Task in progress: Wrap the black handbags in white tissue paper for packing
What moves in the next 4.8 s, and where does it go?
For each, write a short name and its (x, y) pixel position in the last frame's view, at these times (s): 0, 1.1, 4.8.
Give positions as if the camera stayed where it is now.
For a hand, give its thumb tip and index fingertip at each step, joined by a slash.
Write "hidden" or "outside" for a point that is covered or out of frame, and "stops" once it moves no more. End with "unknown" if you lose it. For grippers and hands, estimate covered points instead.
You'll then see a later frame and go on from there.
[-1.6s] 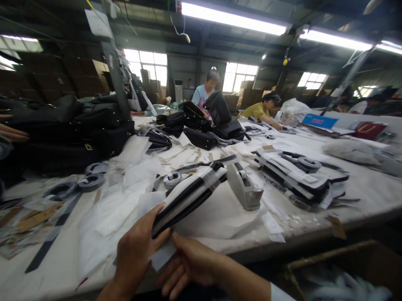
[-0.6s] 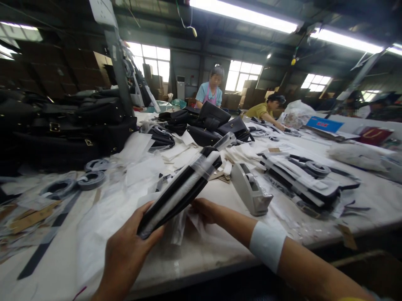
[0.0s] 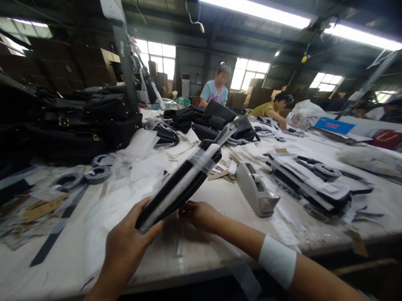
black handbag with white tissue wrapping: (179, 187) (163, 188) (196, 227)
translucent white wrapping strip: (181, 234) hidden (180, 187)
left hand: (160, 215)/(151, 199) (146, 216)/(136, 204) (177, 263)/(190, 246)

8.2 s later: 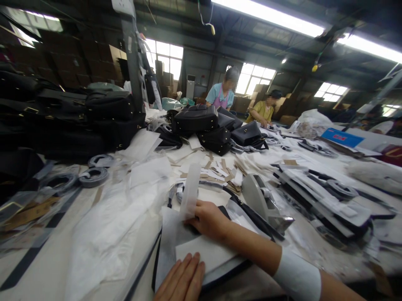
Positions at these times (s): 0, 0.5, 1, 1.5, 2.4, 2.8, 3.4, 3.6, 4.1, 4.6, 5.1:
black handbag with white tissue wrapping: (207, 242) (207, 243) (214, 243) (217, 245) (222, 249) stops
translucent white wrapping strip: (190, 192) (203, 273) (214, 295) (210, 294) outside outside outside outside outside outside outside
left hand: (190, 286)/(202, 265) (191, 286)/(201, 269) (194, 292)/(201, 271) (196, 299)/(197, 273) (184, 291)/(198, 271) (182, 290)/(195, 268) (174, 298)/(195, 274) (185, 290)/(196, 275) (183, 294)/(193, 287) outside/(195, 286) (192, 296)/(195, 278)
right hand: (188, 223)/(185, 220) (197, 240)/(185, 243) (196, 268)/(185, 261) (203, 279)/(190, 267) outside outside outside outside/(198, 292) (211, 295)/(202, 296) outside outside

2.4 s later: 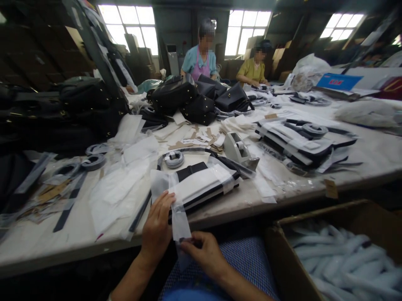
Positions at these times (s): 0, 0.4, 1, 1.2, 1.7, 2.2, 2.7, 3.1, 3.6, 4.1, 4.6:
left hand: (170, 211)/(177, 199) (168, 212)/(175, 198) (165, 218)/(176, 202) (171, 212)/(176, 202) (168, 213)/(174, 208) (170, 217)/(176, 207) (175, 213)/(175, 204) stops
right hand: (179, 244)/(181, 247) (189, 258)/(193, 264) (203, 238)/(199, 225) (183, 210)/(172, 205) (185, 208)/(179, 210) (187, 215)/(185, 218) (198, 217)/(183, 217) (181, 214)/(181, 205) (179, 208)/(182, 202) (180, 203)/(181, 201) (178, 205)/(179, 205)

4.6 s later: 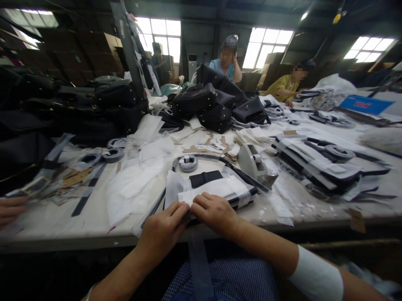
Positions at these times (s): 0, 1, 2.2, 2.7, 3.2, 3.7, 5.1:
translucent white wrapping strip: (197, 234) (197, 234) (195, 241) (200, 250) (189, 205) (190, 201) (190, 200)
left hand: (186, 215)/(189, 209) (182, 219)/(191, 211) (179, 226)/(192, 216) (181, 228)/(191, 217) (176, 225)/(186, 213) (183, 217)/(190, 207) (187, 216)/(194, 205)
right hand: (192, 210)/(193, 210) (194, 211)/(195, 211) (199, 259)/(189, 256) (196, 238)/(189, 237) (187, 201)/(188, 200) (186, 198)/(189, 185) (270, 163)/(270, 168)

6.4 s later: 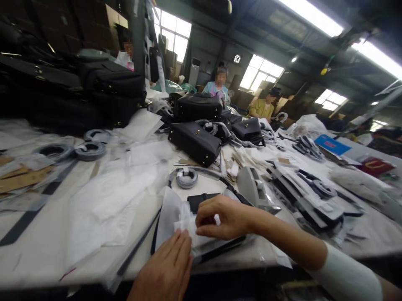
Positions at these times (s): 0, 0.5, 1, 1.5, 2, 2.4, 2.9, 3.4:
black handbag with white tissue wrapping: (202, 222) (200, 220) (202, 218) (208, 222) (204, 222) (207, 224) (210, 229) (219, 244)
translucent white wrapping strip: (187, 227) (189, 234) (191, 234) (190, 236) (190, 235) (190, 235) (189, 239) (192, 244)
piece of clear tape: (193, 222) (182, 223) (183, 217) (185, 210) (184, 215) (185, 208) hidden hidden
left hand: (187, 259)/(195, 239) (184, 255)/(190, 241) (183, 253)/(190, 239) (186, 258)/(193, 240) (185, 255)/(191, 237) (187, 257)/(193, 237) (168, 202)/(165, 199) (181, 203)/(177, 199)
right hand: (202, 234)/(200, 237) (186, 220)/(188, 221) (180, 219)/(186, 205) (184, 203)/(183, 193) (184, 216)/(184, 203) (187, 194)/(186, 193) (247, 231)/(247, 214) (255, 237)/(248, 220)

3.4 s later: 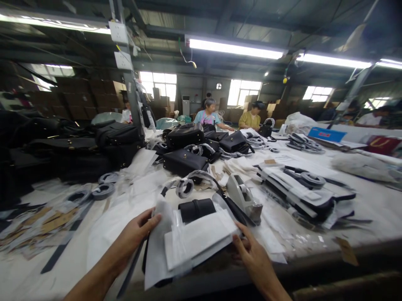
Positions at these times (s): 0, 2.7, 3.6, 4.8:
black handbag with white tissue wrapping: (195, 238) (187, 224) stops
paper hang tag with string: hidden outside outside (187, 267)
left hand: (162, 211)/(163, 211) outside/(3, 169) (112, 263)/(125, 256) (188, 245)/(187, 240)
right hand: (234, 233)/(234, 222) (95, 287)/(77, 283) (165, 266)/(164, 259) (191, 239)/(186, 235)

